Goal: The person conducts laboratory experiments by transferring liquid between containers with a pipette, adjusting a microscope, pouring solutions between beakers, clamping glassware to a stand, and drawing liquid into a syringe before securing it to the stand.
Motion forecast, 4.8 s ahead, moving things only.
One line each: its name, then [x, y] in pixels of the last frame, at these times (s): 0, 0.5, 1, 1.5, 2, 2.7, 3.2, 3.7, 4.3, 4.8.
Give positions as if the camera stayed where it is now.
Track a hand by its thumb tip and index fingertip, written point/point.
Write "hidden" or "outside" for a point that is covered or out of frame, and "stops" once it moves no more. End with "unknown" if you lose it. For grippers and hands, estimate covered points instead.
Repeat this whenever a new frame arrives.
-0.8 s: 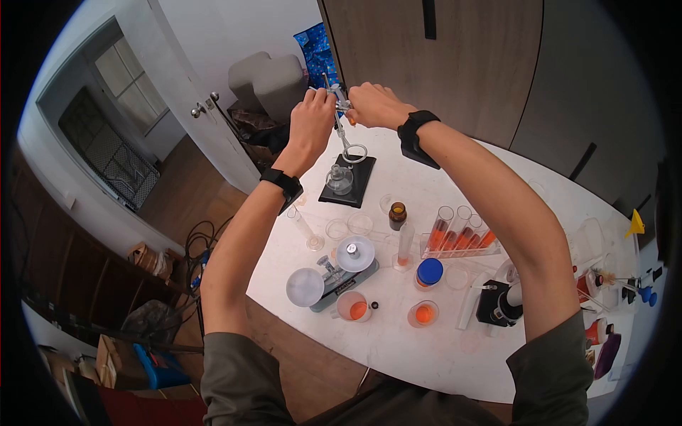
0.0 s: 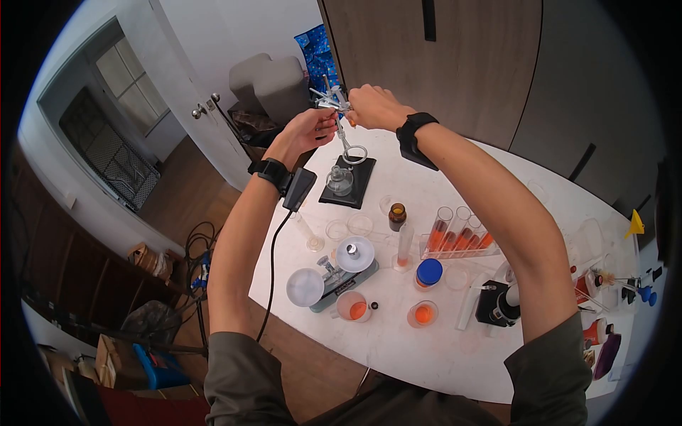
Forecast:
left hand: [331, 111]/[335, 115] [336, 111]/[336, 117] [324, 110]/[318, 107] [314, 105]/[311, 96] [311, 98]/[316, 106] [316, 102]/[313, 105] [314, 100]/[313, 106] [310, 94]/[318, 112] stops

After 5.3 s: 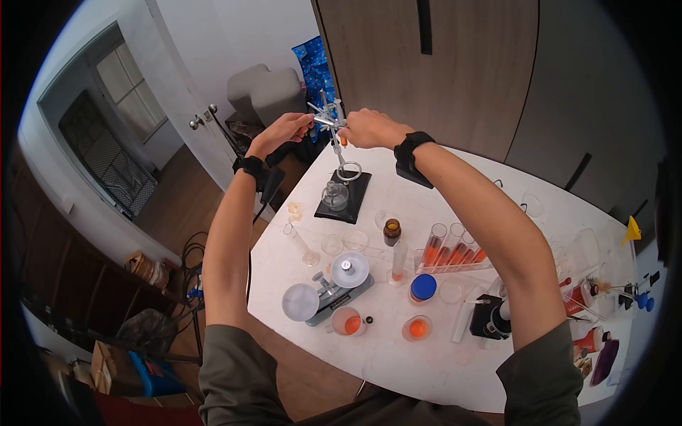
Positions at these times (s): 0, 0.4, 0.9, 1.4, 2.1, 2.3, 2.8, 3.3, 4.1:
clear syringe with orange liquid: [338, 123] [341, 123] [340, 121] [337, 127] [320, 128] [316, 127] [324, 127] [323, 127] [307, 129]
silver metal stand clamp: [332, 121] [332, 122] [331, 121] [330, 120] [320, 116] [314, 118] [323, 120] [321, 122] [308, 119]
metal support ring: [350, 170] [350, 170] [350, 170] [350, 170] [350, 170] [350, 170] [331, 177] [324, 177] [312, 176]
left hand: [310, 115]/[311, 129] [312, 119]/[307, 125] [310, 117]/[309, 125] [334, 125]/[331, 115] [331, 131]/[322, 126] [325, 132]/[317, 123] [328, 135]/[325, 125] [328, 137]/[324, 127] [310, 131]/[307, 123]

